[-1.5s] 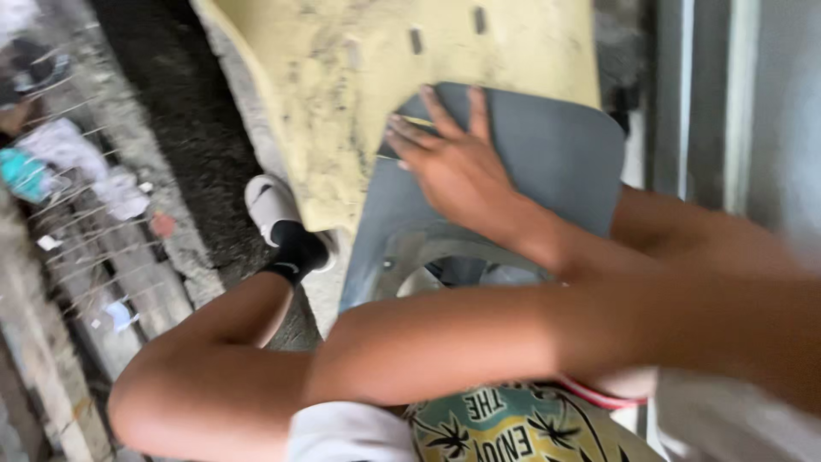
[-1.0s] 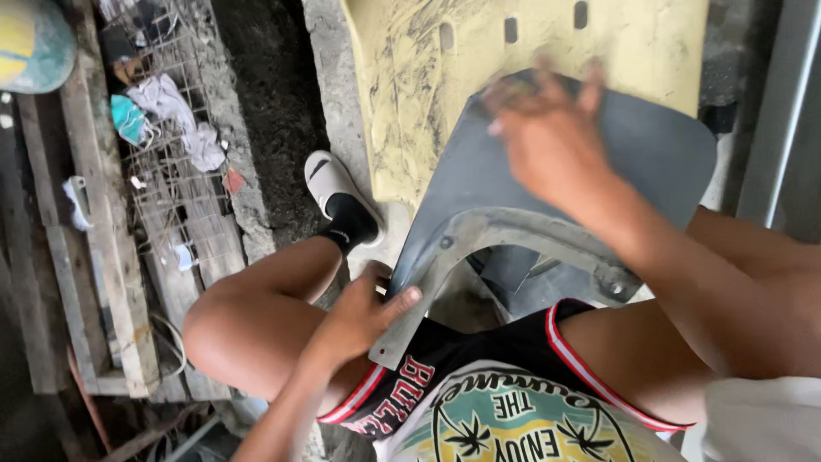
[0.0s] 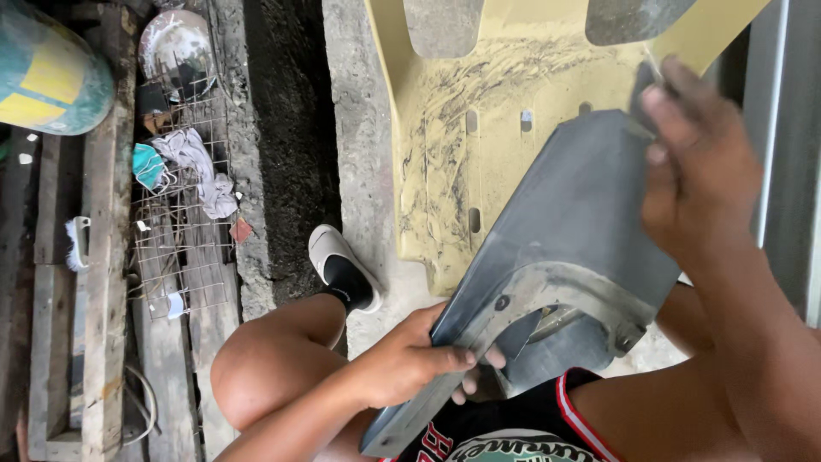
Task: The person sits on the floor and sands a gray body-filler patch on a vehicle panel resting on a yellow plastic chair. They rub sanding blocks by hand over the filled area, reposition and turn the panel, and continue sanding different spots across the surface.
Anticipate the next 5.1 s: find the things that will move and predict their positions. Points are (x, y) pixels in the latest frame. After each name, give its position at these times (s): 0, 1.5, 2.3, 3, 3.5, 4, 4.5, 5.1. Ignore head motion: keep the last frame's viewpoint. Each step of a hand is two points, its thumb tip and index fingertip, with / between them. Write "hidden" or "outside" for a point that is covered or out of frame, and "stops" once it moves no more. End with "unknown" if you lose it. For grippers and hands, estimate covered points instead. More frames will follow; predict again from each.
gray plastic vehicle panel: (564, 237) (557, 222) (557, 227) (552, 228) (550, 221) (581, 208) (548, 215) (548, 207)
folded dark sandpaper with yellow backing: (648, 92) (595, 195) (647, 136) (627, 188) (608, 204) (547, 236) (614, 154) (587, 163)
left hand: (469, 359)/(494, 316) (447, 371)/(466, 354) (446, 375)/(463, 363) (438, 373)/(456, 363) (436, 378)/(457, 364) (431, 382)/(456, 364) (424, 379)/(454, 360) (431, 375)/(460, 360)
right hand: (663, 137)/(650, 90) (574, 191)/(571, 155) (590, 193)/(595, 160) (585, 226)/(581, 184) (573, 218)/(575, 182) (553, 258)/(551, 224) (577, 226)/(586, 143) (527, 255)/(565, 162)

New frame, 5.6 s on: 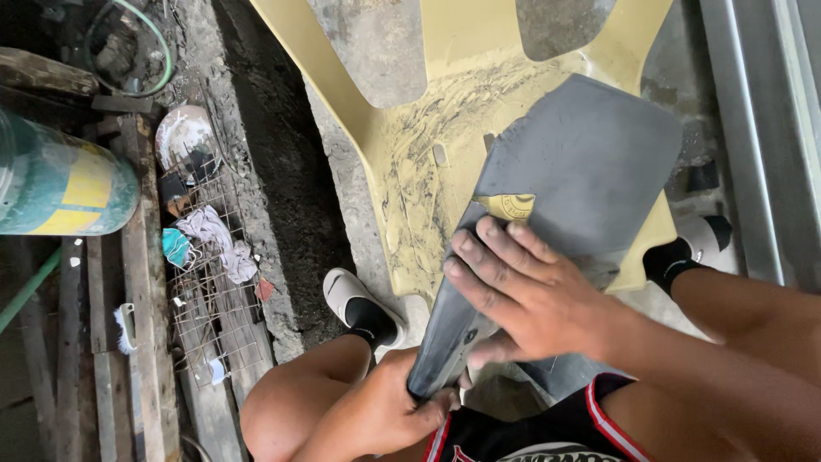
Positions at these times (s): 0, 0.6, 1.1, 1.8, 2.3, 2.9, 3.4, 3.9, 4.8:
gray plastic vehicle panel: (552, 212) (530, 225) (517, 223) (524, 215) (536, 222) (571, 208) (567, 224) (551, 220) (532, 235)
folded dark sandpaper with yellow backing: (498, 225) (573, 88) (535, 166) (564, 109) (584, 80) (490, 250) (713, 220) (605, 102) (548, 184)
right hand: (470, 330)/(462, 224) (533, 229)/(551, 115) (504, 282)/(515, 168) (520, 218)/(527, 138) (546, 243)/(565, 128) (489, 320)/(491, 280) (626, 205)/(650, 177) (631, 158)/(616, 128) (542, 215)/(525, 196)

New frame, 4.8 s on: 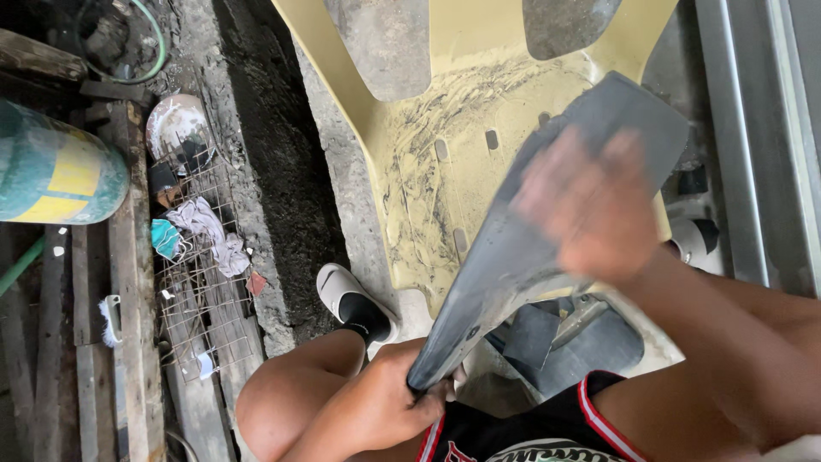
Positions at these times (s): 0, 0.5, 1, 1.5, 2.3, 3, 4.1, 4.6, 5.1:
gray plastic vehicle panel: (532, 231) (544, 210) (566, 188) (530, 233) (530, 216) (544, 226) (546, 219) (540, 212) (568, 197)
folded dark sandpaper with yellow backing: (552, 180) (613, 68) (467, 228) (538, 194) (554, 148) (591, 127) (602, 84) (572, 131) (482, 225)
left hand: (437, 392)/(453, 378) (447, 397)/(458, 379) (438, 388)/(455, 373) (438, 383)/(454, 370) (446, 387)/(460, 378) (443, 388)/(459, 376) (440, 394)/(458, 380) (443, 389)/(467, 365) (445, 391)/(449, 310)
right hand: (544, 210)/(528, 191) (594, 148)/(570, 110) (490, 248)/(460, 228) (556, 225)/(535, 210) (555, 185)/(529, 149) (587, 160)/(560, 131) (604, 140)/(566, 109) (579, 179)/(558, 153) (513, 241)/(463, 219)

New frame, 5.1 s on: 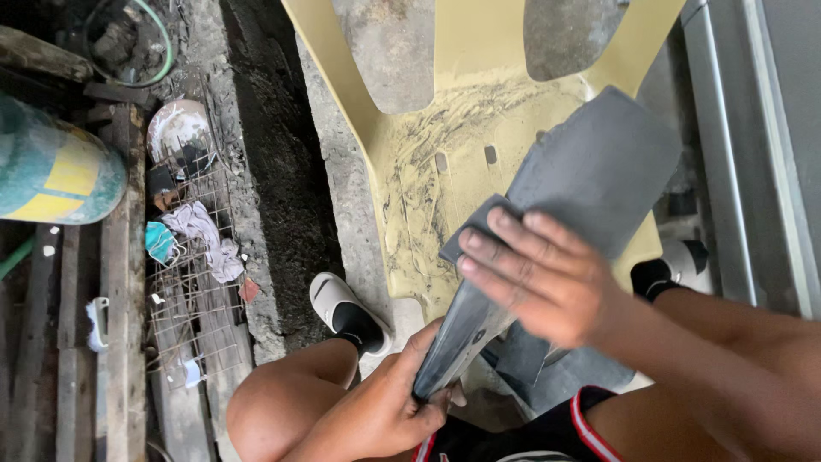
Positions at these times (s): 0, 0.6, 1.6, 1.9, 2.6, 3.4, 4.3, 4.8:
gray plastic vehicle panel: (564, 212) (506, 223) (493, 213) (492, 212) (507, 194) (528, 209) (510, 228) (509, 225)
folded dark sandpaper with yellow backing: (481, 235) (522, 185) (473, 132) (469, 156) (443, 200) (452, 229) (486, 159) (496, 150)
left hand: (439, 402)/(444, 319) (437, 344)/(397, 282) (508, 323)/(476, 221) (511, 332)/(465, 241) (453, 284)/(471, 250) (501, 302)/(496, 271) (487, 298)/(477, 255) (489, 299)/(479, 263)
right hand: (510, 252)/(463, 228) (558, 213)/(520, 183) (489, 161)/(453, 146) (502, 175)/(461, 168) (483, 202)/(443, 199) (497, 219)/(450, 216) (507, 192)/(475, 182) (515, 166)/(490, 153)

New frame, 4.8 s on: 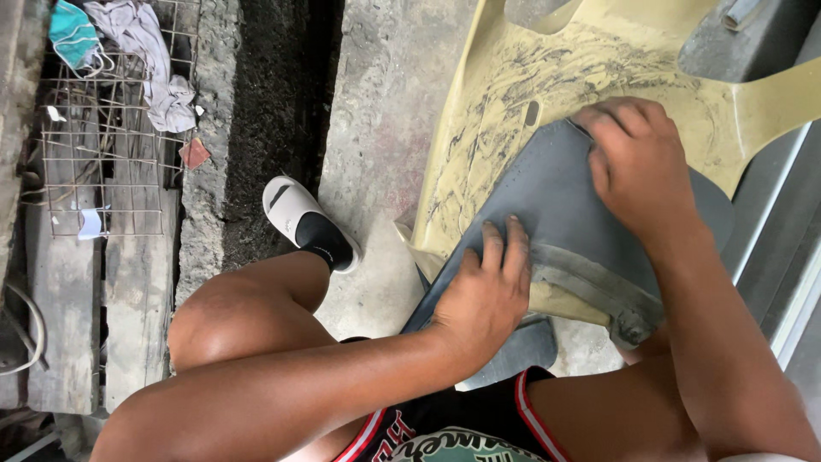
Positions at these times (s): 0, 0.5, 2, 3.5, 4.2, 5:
folded dark sandpaper with yellow backing: (586, 126) (580, 129) (638, 130) (593, 135) (583, 128) (547, 149)
right hand: (596, 153)/(580, 126) (584, 161)/(562, 131) (667, 123)/(654, 106) (584, 145)/(599, 126) (559, 144)/(568, 135) (548, 152)/(549, 139)

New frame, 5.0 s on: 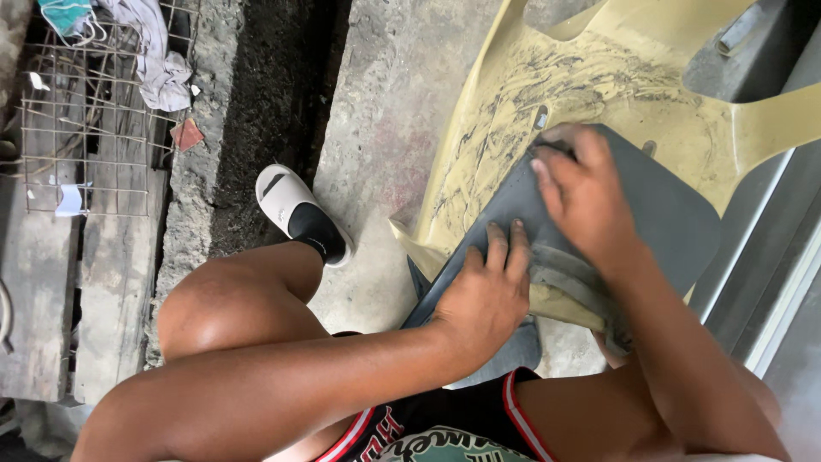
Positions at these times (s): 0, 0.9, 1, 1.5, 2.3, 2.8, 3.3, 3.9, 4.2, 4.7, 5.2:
gray plastic vehicle panel: (558, 222) (562, 220) (558, 217) (572, 217) (561, 219) (560, 223) (593, 221) (564, 230) (567, 231) (568, 223) (580, 220)
folded dark sandpaper with yellow backing: (552, 154) (589, 131) (570, 142) (511, 191) (580, 151) (584, 141) (506, 178) (573, 122) (579, 130) (551, 159) (500, 183)
left hand: (505, 290)/(508, 254) (508, 291)/(511, 254) (505, 290)/(509, 254) (505, 296)/(506, 268) (500, 298)/(503, 270) (502, 289)/(503, 259) (491, 289)/(493, 269) stops
right hand: (553, 157)/(555, 144) (573, 157)/(570, 139) (562, 169)/(557, 152) (538, 207)/(523, 180) (571, 179)/(561, 160) (569, 177)/(566, 166) (535, 199)/(525, 170) (553, 157)/(550, 140) (555, 169)/(552, 139) (550, 191)/(545, 175) (529, 208)/(517, 189)

